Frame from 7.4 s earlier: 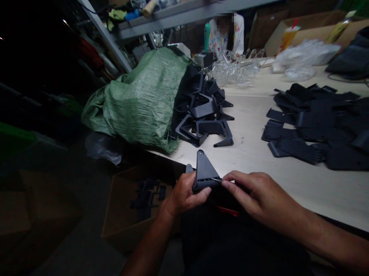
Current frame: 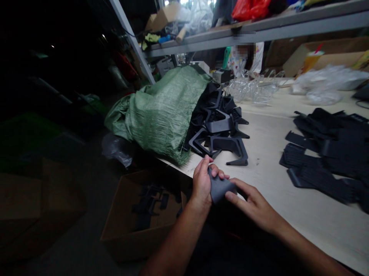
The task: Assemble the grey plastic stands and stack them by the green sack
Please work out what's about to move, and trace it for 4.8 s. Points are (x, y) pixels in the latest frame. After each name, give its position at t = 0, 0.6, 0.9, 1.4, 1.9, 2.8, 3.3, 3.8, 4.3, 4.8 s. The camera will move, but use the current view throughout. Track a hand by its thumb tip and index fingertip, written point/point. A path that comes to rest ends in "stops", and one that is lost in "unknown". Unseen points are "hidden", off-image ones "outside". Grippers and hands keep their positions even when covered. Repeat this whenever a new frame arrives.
grey plastic hinged stand: (220, 188) (221, 197) (237, 201) (229, 175) (236, 207) (250, 241) (247, 256) (173, 207) hidden hidden
left hand: (209, 154)/(212, 161) (210, 159)/(211, 165) (232, 183)/(226, 191) (217, 179)/(218, 180) (236, 182)/(241, 182) (240, 212)/(238, 206) (225, 210)/(228, 211) (156, 212)/(153, 209) (170, 191)/(172, 187) (201, 157)/(202, 159)
right hand: (224, 194)/(220, 188) (237, 198)/(229, 191) unknown

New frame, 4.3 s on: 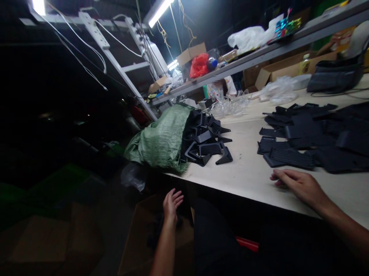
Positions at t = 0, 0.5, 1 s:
left hand: (173, 192)/(175, 190) (192, 160)/(195, 163) (203, 152)/(206, 154)
right hand: (275, 172)/(271, 177) (292, 177)/(290, 182) (290, 179)/(290, 189)

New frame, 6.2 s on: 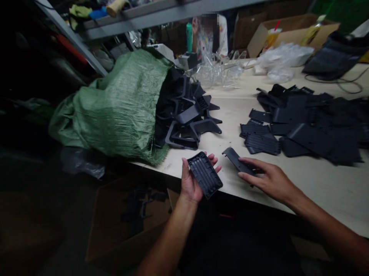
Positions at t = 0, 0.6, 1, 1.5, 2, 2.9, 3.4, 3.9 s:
grey ribbed stand piece with triangular tip: (205, 174) (197, 161) (197, 161) (204, 164) (203, 167) (204, 169) (200, 164) (201, 166)
grey plastic plate with keyhole: (239, 163) (210, 171) (211, 175) (219, 183) (216, 179) (215, 184) (218, 185) (222, 174)
left hand: (184, 157)/(205, 154) (189, 155)/(208, 153) (194, 159)/(210, 152) (197, 149)/(214, 149) (197, 149)/(202, 154) (195, 147)/(203, 153) (193, 148)/(198, 150) (199, 147)/(202, 160)
right hand: (240, 175)/(238, 160) (208, 185)/(207, 166) (211, 181)/(212, 159) (213, 171)/(209, 165) (211, 181)/(210, 159) (206, 182)/(208, 163) (226, 174)/(217, 174) (221, 157)/(231, 174)

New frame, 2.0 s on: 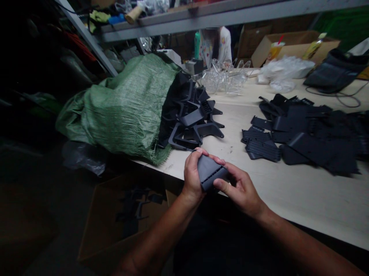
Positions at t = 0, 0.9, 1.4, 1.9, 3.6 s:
grey ribbed stand piece with triangular tip: (206, 168) (208, 169) (203, 165) (204, 167) (211, 174)
grey plastic plate with keyhole: (218, 180) (218, 184) (219, 186) (224, 176) (223, 190)
left hand: (201, 150)/(206, 155) (201, 148)/(207, 154) (197, 149)/(201, 152) (203, 148)/(204, 162) (207, 161)/(213, 161)
right hand: (214, 182)/(213, 161) (209, 182)/(211, 165) (228, 176)/(219, 176) (224, 159)/(232, 176) (225, 182)/(217, 173)

